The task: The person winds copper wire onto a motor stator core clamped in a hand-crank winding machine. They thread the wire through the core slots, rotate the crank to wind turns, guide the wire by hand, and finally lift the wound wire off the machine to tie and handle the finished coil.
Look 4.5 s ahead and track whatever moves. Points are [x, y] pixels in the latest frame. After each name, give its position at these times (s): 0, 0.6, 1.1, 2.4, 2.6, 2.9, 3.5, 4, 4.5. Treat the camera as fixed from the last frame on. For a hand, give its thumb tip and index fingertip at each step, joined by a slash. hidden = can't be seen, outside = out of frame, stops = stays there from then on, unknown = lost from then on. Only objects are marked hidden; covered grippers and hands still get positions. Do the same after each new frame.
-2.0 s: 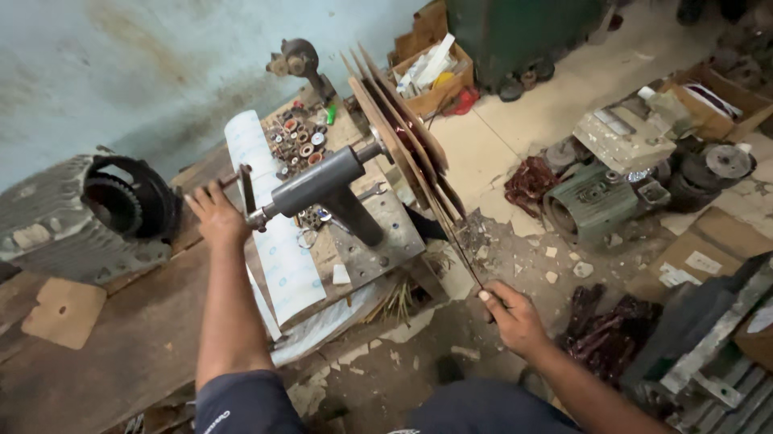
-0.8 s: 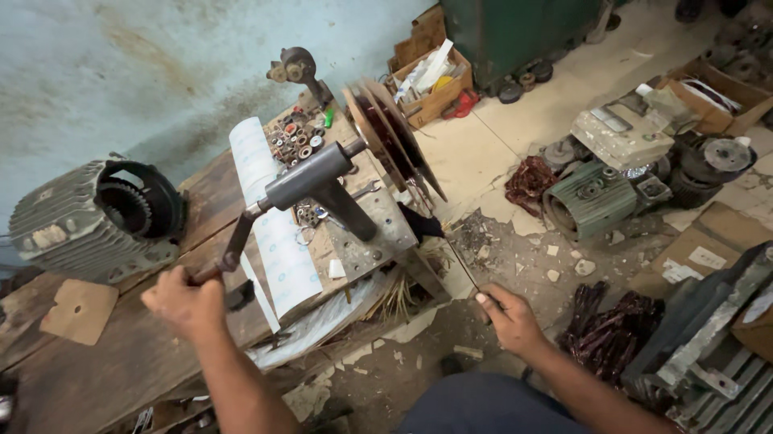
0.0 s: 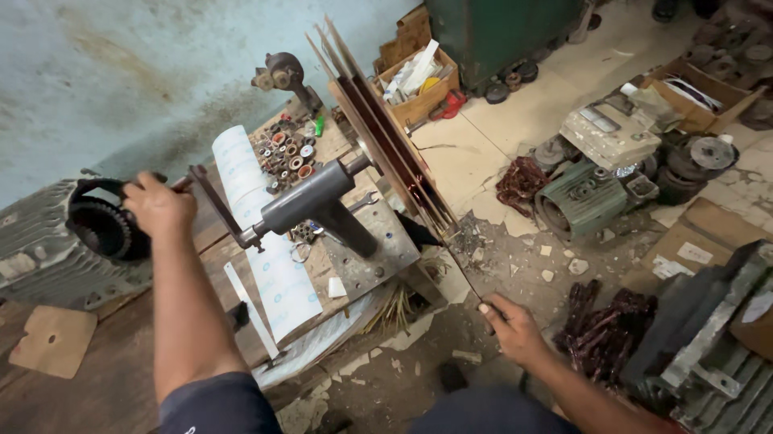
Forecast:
metal hand crank: [208, 193] [245, 234] [267, 280] [247, 209] [241, 233] [262, 237] [265, 280] [195, 214] [224, 193]
wooden coil former: [384, 135] [389, 138] [380, 134] [399, 148] [394, 134] [383, 125] [390, 141] [379, 124] [393, 136]
copper winding wire: [466, 277] [467, 274] [472, 282] [462, 266] [460, 263] [454, 249] [446, 247] [448, 243] [455, 247]
left hand: [192, 181]/[152, 165] [279, 238]/[235, 214] [272, 314]/[251, 307] [275, 224]/[223, 189] [288, 238]/[238, 207] [298, 254]/[252, 231] [273, 314]/[257, 312] [153, 214]/[147, 215] [208, 197]/[175, 162]
right hand: [480, 306]/[476, 304] [489, 314]/[483, 313] [491, 316]/[488, 319] [479, 298]/[476, 297] [480, 295]/[473, 292] [474, 282]/[467, 282] [451, 259]/[447, 261] [460, 264]/[453, 265] [459, 262]/[454, 265]

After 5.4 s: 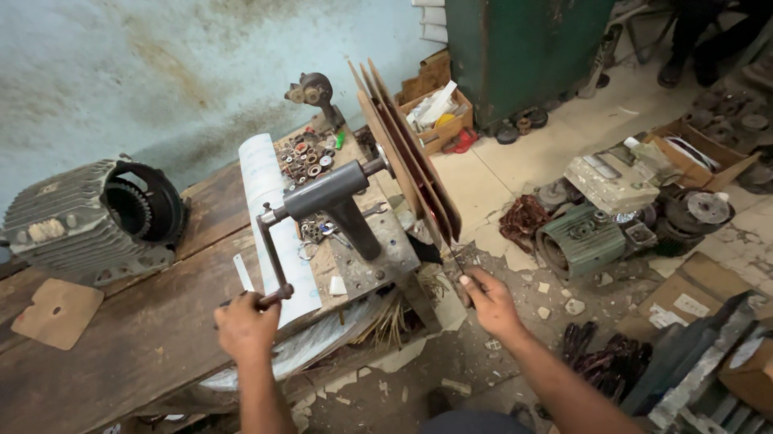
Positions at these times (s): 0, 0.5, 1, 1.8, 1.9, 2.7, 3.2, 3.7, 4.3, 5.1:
metal hand crank: [275, 265] [229, 198] [263, 199] [262, 265] [246, 250] [256, 193] [284, 239] [229, 243] [250, 191] [265, 273]
wooden coil former: [408, 153] [400, 138] [413, 162] [409, 160] [409, 161] [407, 159] [394, 143] [405, 149] [408, 160] [406, 163]
left hand: [274, 302]/[259, 300] [194, 194]/[167, 183] [284, 228]/[233, 179] [241, 296]/[233, 291] [215, 278]/[206, 273] [263, 224]/[227, 169] [301, 277]/[275, 250] [204, 256]/[195, 255] [261, 215]/[214, 162] [261, 311]/[245, 308]
right hand: [461, 276]/[456, 280] [460, 274]/[454, 277] [462, 277]/[457, 278] [470, 290]/[465, 290] [467, 288]/[462, 291] [464, 283]/[458, 284] [465, 278]/[459, 280] [464, 282]/[459, 285] [462, 286]/[455, 285] [467, 292]/[461, 292]

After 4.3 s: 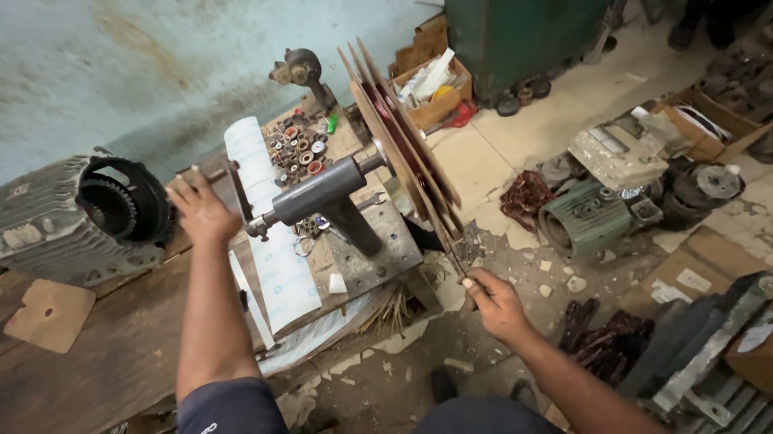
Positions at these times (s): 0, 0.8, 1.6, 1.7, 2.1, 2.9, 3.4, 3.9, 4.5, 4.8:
metal hand crank: [237, 186] [260, 273] [241, 190] [250, 196] [277, 248] [227, 183] [275, 232] [274, 238] [245, 282] [245, 282]
wooden coil former: [406, 145] [404, 149] [406, 145] [408, 154] [393, 130] [407, 139] [404, 129] [392, 129] stops
copper winding wire: [459, 264] [460, 264] [462, 262] [461, 263] [459, 263] [464, 259] [458, 248] [459, 258] [460, 270] [469, 293]
left hand: [250, 212]/[193, 156] [257, 313]/[240, 310] [221, 187]/[199, 165] [239, 198]/[217, 178] [292, 272]/[270, 266] [212, 181]/[166, 154] [298, 255]/[257, 240] [298, 263]/[258, 246] [420, 195]/[367, 159] [418, 203]/[393, 168]
right hand: [466, 281]/[460, 281] [472, 287]/[466, 287] [473, 291]/[469, 290] [474, 291]/[469, 291] [475, 295]/[469, 296] [476, 285]/[472, 282] [477, 284]/[471, 283] [480, 296]/[474, 294] [477, 301]/[471, 299] [496, 330]/[493, 327]

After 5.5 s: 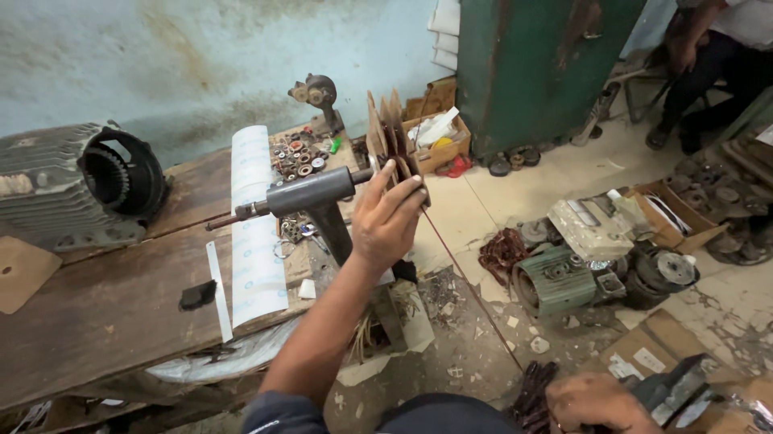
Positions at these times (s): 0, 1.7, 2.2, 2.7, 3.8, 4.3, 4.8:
wooden coil former: [394, 151] [397, 167] [394, 171] [393, 172] [394, 166] [388, 163] [380, 164]
copper winding wire: [477, 295] hidden outside [409, 51] [399, 46] [392, 54] [382, 35]
left hand: [418, 204]/[422, 191] [391, 95]/[389, 89] [374, 59]/[375, 62] [372, 56]/[370, 61] [386, 99]/[380, 85] [366, 98]/[365, 97] [353, 98]/[358, 84]

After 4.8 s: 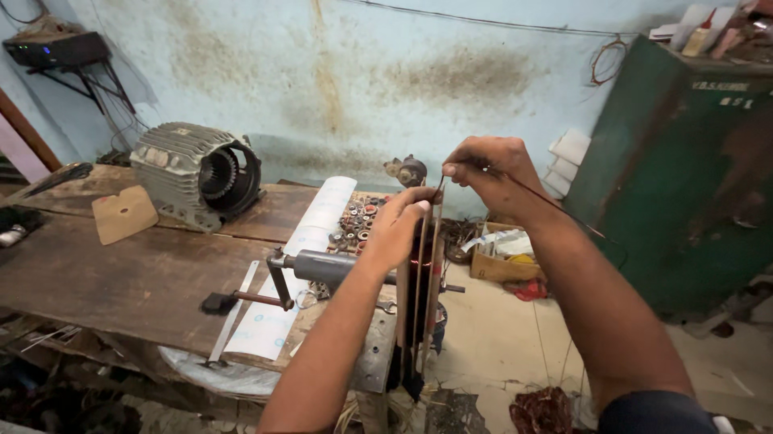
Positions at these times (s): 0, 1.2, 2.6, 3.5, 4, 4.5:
copper winding wire: [465, 166] [478, 155] [490, 115] [449, 174] [471, 165] [494, 156]
left hand: [421, 206]/[433, 194] [441, 204]/[441, 202] [441, 201]/[440, 200] [441, 206]/[439, 201] [438, 197]/[434, 198] [449, 191]/[448, 188]
right hand: [449, 170]/[449, 167] [509, 105]/[509, 107] [548, 59]/[551, 51] [450, 168]/[455, 163] unknown

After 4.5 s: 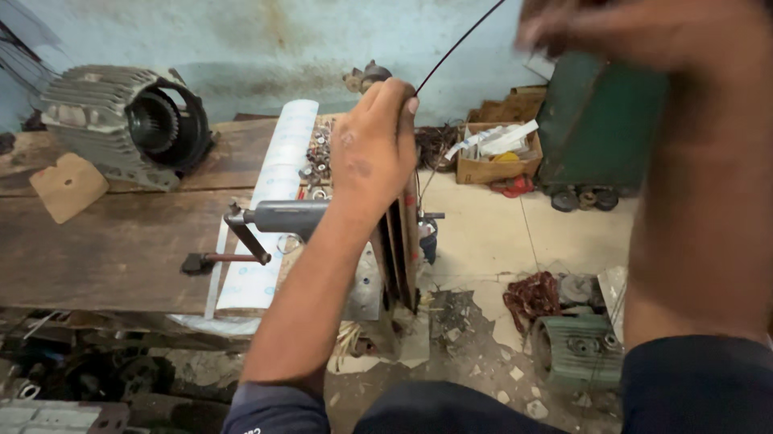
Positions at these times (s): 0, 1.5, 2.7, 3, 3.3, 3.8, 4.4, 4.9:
copper winding wire: [459, 42] [480, 88] [458, 91] [463, 98] [466, 84] [458, 91] [461, 89] [481, 87]
short thin tie wire: hidden [417, 184] [441, 176] [459, 187] [447, 184] [417, 158] [477, 189] [432, 154]
left hand: [407, 100]/[406, 97] [414, 109]/[408, 105] [409, 107]/[407, 105] [409, 112]/[407, 110] [408, 108]/[404, 109] [408, 108]/[405, 104] [413, 104]/[409, 101] [426, 101]/[418, 100]
right hand: [523, 67]/[539, 35] [425, 198]/[426, 190] [466, 204]/[464, 191] [501, 220]/[497, 217] [537, 242]/[532, 203] [417, 169]/[415, 160] [520, 211]/[521, 206] [447, 161]/[443, 144]

